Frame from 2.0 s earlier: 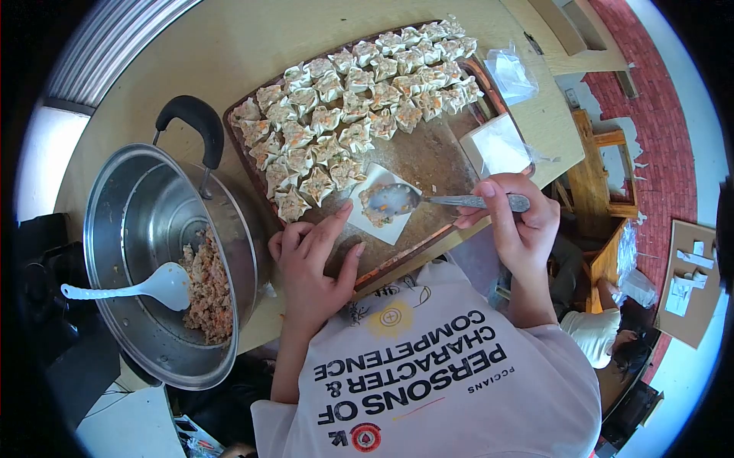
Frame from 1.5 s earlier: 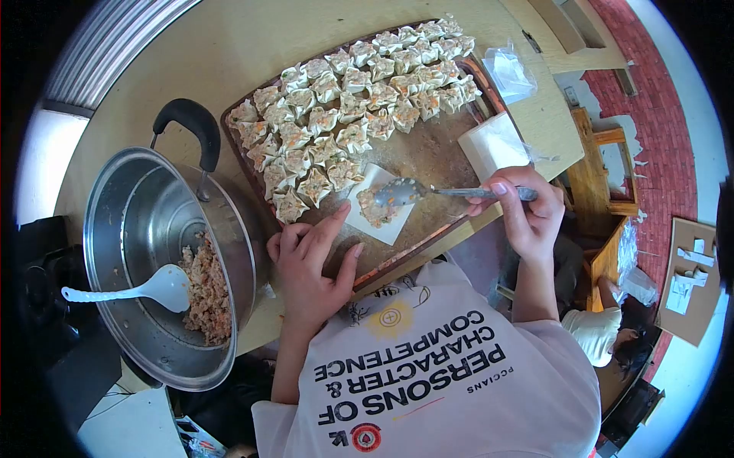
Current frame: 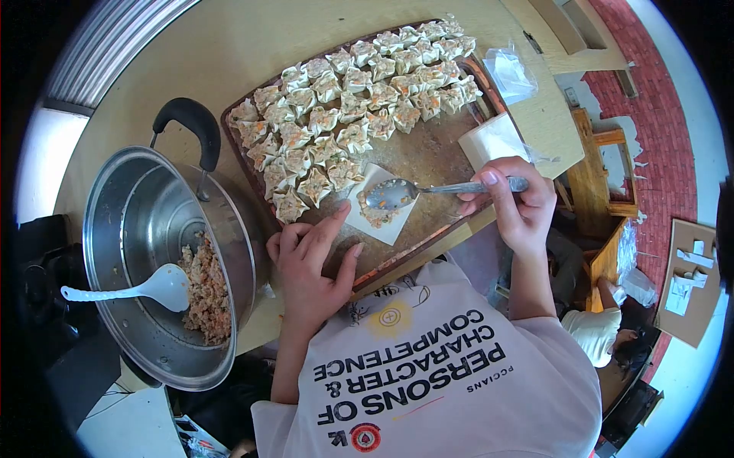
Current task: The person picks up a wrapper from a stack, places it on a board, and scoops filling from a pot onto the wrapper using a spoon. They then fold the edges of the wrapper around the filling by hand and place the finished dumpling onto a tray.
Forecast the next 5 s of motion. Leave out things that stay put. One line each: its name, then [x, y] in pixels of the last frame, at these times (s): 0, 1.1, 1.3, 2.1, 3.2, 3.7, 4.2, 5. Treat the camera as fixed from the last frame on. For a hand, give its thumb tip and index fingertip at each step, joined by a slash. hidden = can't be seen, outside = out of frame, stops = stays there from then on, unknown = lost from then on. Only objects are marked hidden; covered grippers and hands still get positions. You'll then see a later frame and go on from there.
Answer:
metal spoon: [445, 190] [216, 312] stops
dumpling wrapper with filling: [380, 205] [381, 205] [378, 206] [385, 218] [377, 217] [378, 220] [375, 220] [372, 216]
left hand: [352, 251]/[346, 210] [347, 249]/[345, 220] [348, 250]/[346, 219] [353, 259]/[354, 227] [364, 265]/[360, 230] [364, 270]/[361, 234] [345, 266]/[339, 233] [348, 263]/[345, 233]
right hand: [485, 173]/[478, 175] [405, 162]/[410, 151] [390, 171]/[395, 164] [402, 200]/[407, 187] [399, 227]/[391, 214] [394, 254]/[382, 213] [377, 267]/[373, 254] [382, 243]/[383, 235]

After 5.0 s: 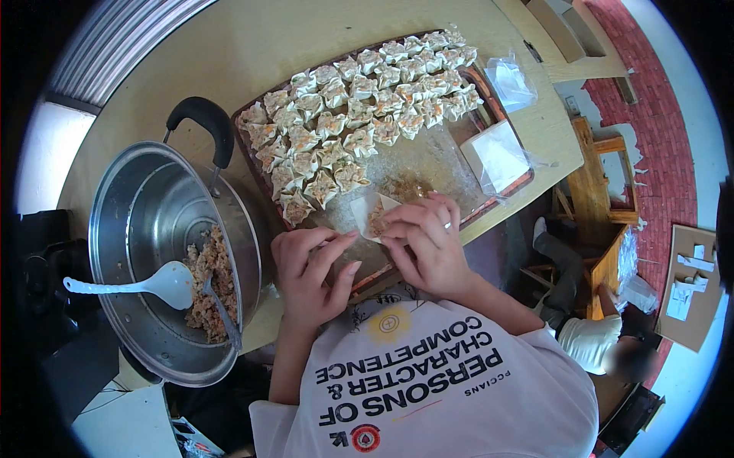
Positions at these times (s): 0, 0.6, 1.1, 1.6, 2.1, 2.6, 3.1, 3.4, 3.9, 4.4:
dumpling wrapper with filling: [376, 219] [378, 215] [390, 220] [392, 221] [391, 220] [390, 217] [393, 219] [392, 218] [379, 216] [375, 213]
left hand: [352, 264]/[350, 234] [376, 269]/[377, 235] [389, 277]/[384, 224] [390, 277]/[385, 228] [383, 264]/[393, 242] [394, 255]/[398, 243] [400, 249]/[398, 237] [392, 253]/[389, 237] [373, 260]/[383, 225] [367, 259]/[371, 228]
right hand: [386, 245]/[387, 237] [398, 224]/[402, 212] [438, 236]/[437, 225] [433, 241]/[426, 234] [430, 244]/[435, 228] [428, 235]/[433, 224] [428, 243]/[425, 229] [425, 242]/[424, 235] [403, 233]/[401, 226] [397, 227]/[395, 222]

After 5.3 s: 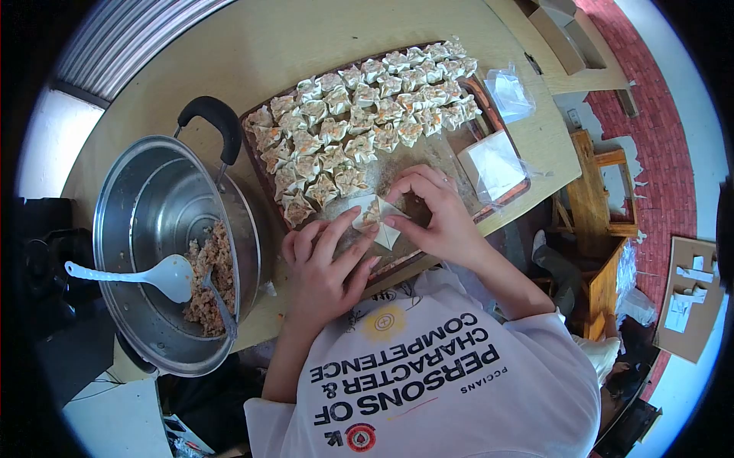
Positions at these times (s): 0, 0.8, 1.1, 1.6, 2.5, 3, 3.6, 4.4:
dumpling wrapper with filling: [375, 219] [378, 217] [378, 217] [377, 218] [373, 224] [399, 222] stops
left hand: [367, 260]/[375, 231] [368, 260]/[378, 230] [368, 260]/[378, 230] [366, 260]/[370, 230] [342, 255]/[346, 234] [346, 254]/[351, 234] [350, 256]/[357, 236] [351, 254]/[357, 236]
right hand: [389, 222]/[393, 200] [394, 231]/[398, 200] [397, 223]/[402, 197] [390, 221]/[396, 196] [371, 204]/[375, 196] [413, 213]/[419, 208] [416, 211]/[411, 200] [414, 225]/[408, 218]

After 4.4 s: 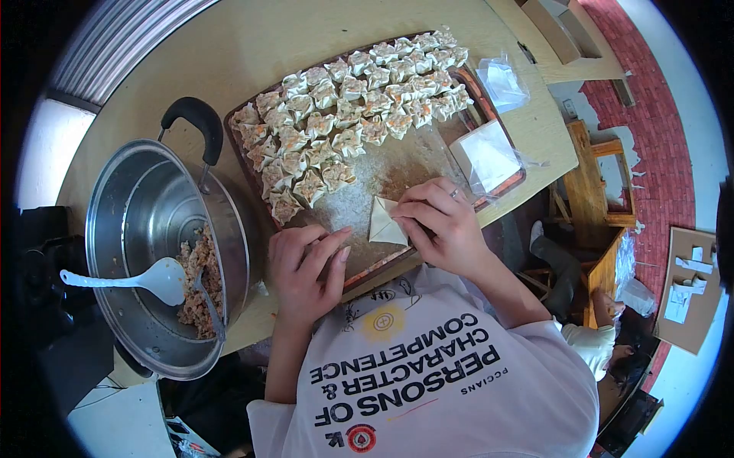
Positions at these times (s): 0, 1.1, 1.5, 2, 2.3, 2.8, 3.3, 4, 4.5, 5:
left hand: [341, 251]/[346, 233] [340, 251]/[347, 232] [340, 251]/[347, 232] [356, 262]/[350, 236] [365, 252]/[354, 229] [368, 247]/[356, 228] [382, 245]/[380, 232] [365, 244]/[356, 228] [365, 244]/[358, 229] [361, 239]/[358, 228]
right hand: [405, 220]/[399, 213] [405, 235]/[394, 214] [405, 237]/[393, 217] [418, 229]/[402, 210] [413, 241]/[396, 214] [407, 239]/[390, 224] [407, 236]/[393, 223] [401, 234]/[391, 218] stops

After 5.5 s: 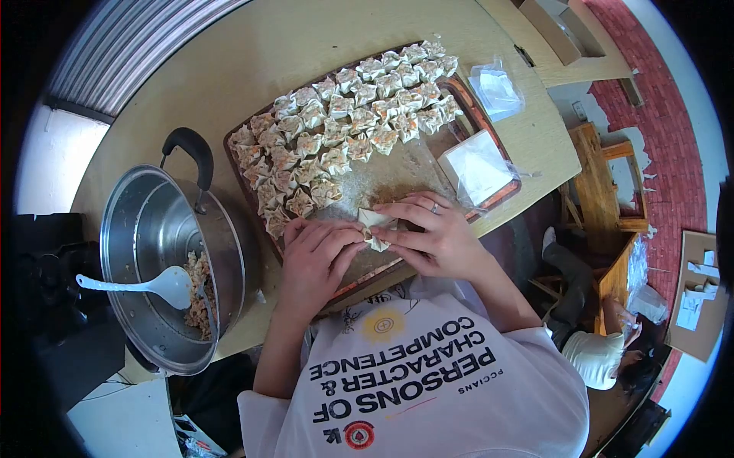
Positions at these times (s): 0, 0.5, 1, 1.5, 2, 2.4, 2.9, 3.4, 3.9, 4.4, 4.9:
left hand: [360, 247]/[357, 236] [360, 248]/[363, 236] [374, 259]/[364, 239] [365, 255]/[357, 241] stops
right hand: [394, 249]/[378, 234] [395, 247]/[383, 238] [389, 247]/[380, 234] [383, 257]/[377, 238] [407, 240]/[402, 229] [398, 242]/[394, 233] [395, 245]/[387, 232] [390, 245]/[380, 237] [393, 246]/[380, 236] [394, 254]/[383, 244] [389, 230]/[379, 221]

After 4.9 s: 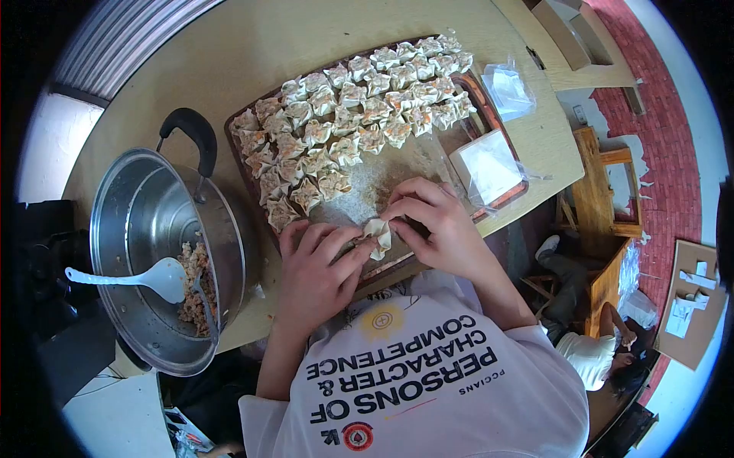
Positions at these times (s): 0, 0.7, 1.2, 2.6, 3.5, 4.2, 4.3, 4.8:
left hand: [354, 263]/[372, 242] [358, 261]/[370, 239] [358, 259]/[352, 238] [363, 260]/[361, 223] [349, 265]/[352, 234] [359, 245]/[366, 223] stops
right hand: [398, 226]/[389, 216] [398, 239]/[386, 228] [395, 251]/[393, 239] [395, 256]/[382, 228] [404, 241]/[402, 214] [398, 242]/[387, 221] stops

